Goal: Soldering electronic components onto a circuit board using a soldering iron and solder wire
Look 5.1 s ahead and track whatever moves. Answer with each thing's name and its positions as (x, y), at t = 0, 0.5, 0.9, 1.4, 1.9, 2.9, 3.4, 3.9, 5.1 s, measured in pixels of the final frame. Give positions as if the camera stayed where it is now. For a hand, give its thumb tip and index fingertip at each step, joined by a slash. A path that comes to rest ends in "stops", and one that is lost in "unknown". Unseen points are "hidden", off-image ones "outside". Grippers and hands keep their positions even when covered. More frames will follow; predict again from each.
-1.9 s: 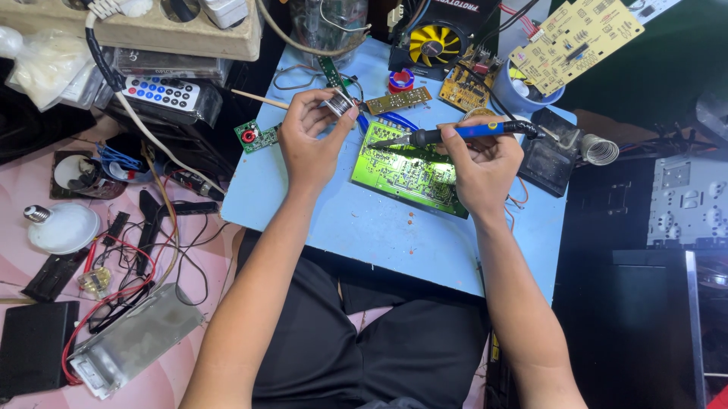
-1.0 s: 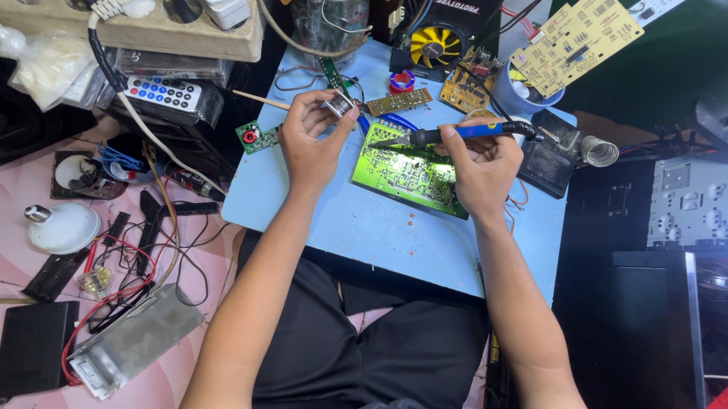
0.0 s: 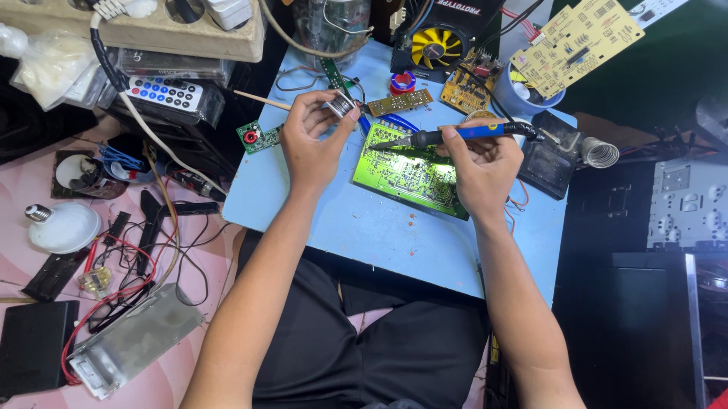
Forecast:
right hand: (448, 128)/(460, 126) (446, 130)/(460, 127) (444, 133)/(458, 128) (451, 132)/(464, 128) (463, 127)/(478, 123) (453, 128)/(469, 125) stops

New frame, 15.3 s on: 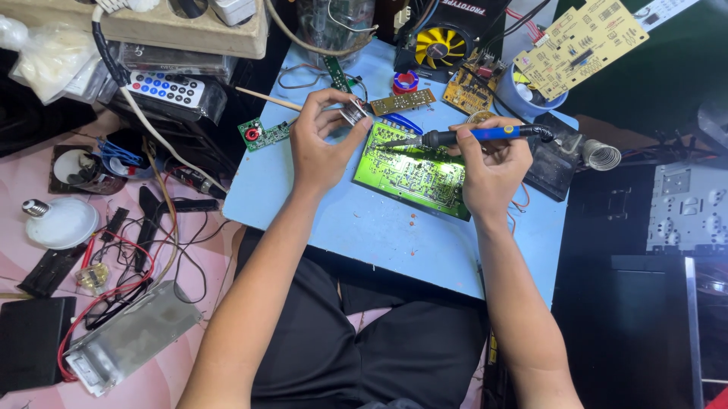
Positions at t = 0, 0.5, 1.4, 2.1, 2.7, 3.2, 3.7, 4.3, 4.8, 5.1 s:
spool of solder wire: (353, 112) (341, 107) (346, 112) (350, 116) (336, 97) (335, 91) (335, 103) (343, 105) (348, 110) (341, 102)
left hand: (369, 120)/(348, 100) (355, 116)/(346, 88) (342, 110)/(347, 81) (342, 105)/(349, 86) (356, 111)/(331, 77) (335, 101)/(320, 62) (331, 101)/(340, 85) (343, 109)/(337, 98) (342, 101)/(341, 96) (334, 98)/(335, 86)

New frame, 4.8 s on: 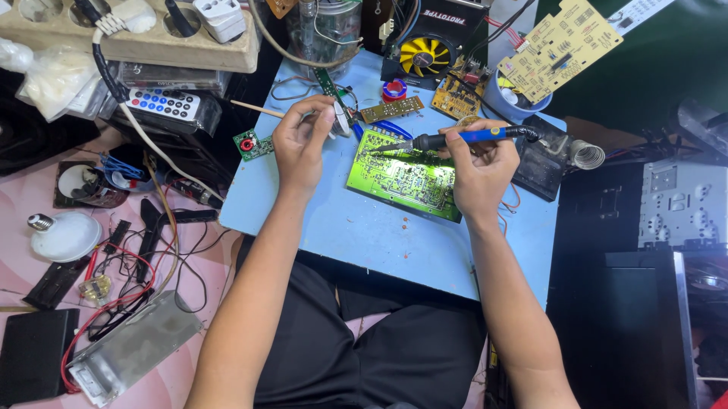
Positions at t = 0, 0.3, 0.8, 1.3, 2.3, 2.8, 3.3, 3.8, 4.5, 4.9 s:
blue and black soldering iron: (457, 139) (457, 138) (459, 135) (459, 135) (454, 134) (448, 131) (442, 136) (437, 140) stops
spool of solder wire: (337, 118) (330, 111) (313, 108) (314, 103) (328, 106) (321, 104) stops
left hand: (330, 109)/(330, 106) (324, 107)/(324, 96) (317, 110)/(310, 85) (325, 112)/(311, 79) (339, 116)/(326, 87) (331, 117)/(316, 89) (330, 119)/(321, 93) (322, 117)/(313, 87) (325, 118)/(318, 92) (326, 117)/(320, 93)
right hand: (449, 130)/(467, 129) (450, 129)/(467, 128) (455, 129)/(471, 129) (455, 128)/(472, 128) (451, 127)/(472, 120) (443, 130)/(468, 119) (437, 130)/(455, 126) (431, 134)/(448, 133) stops

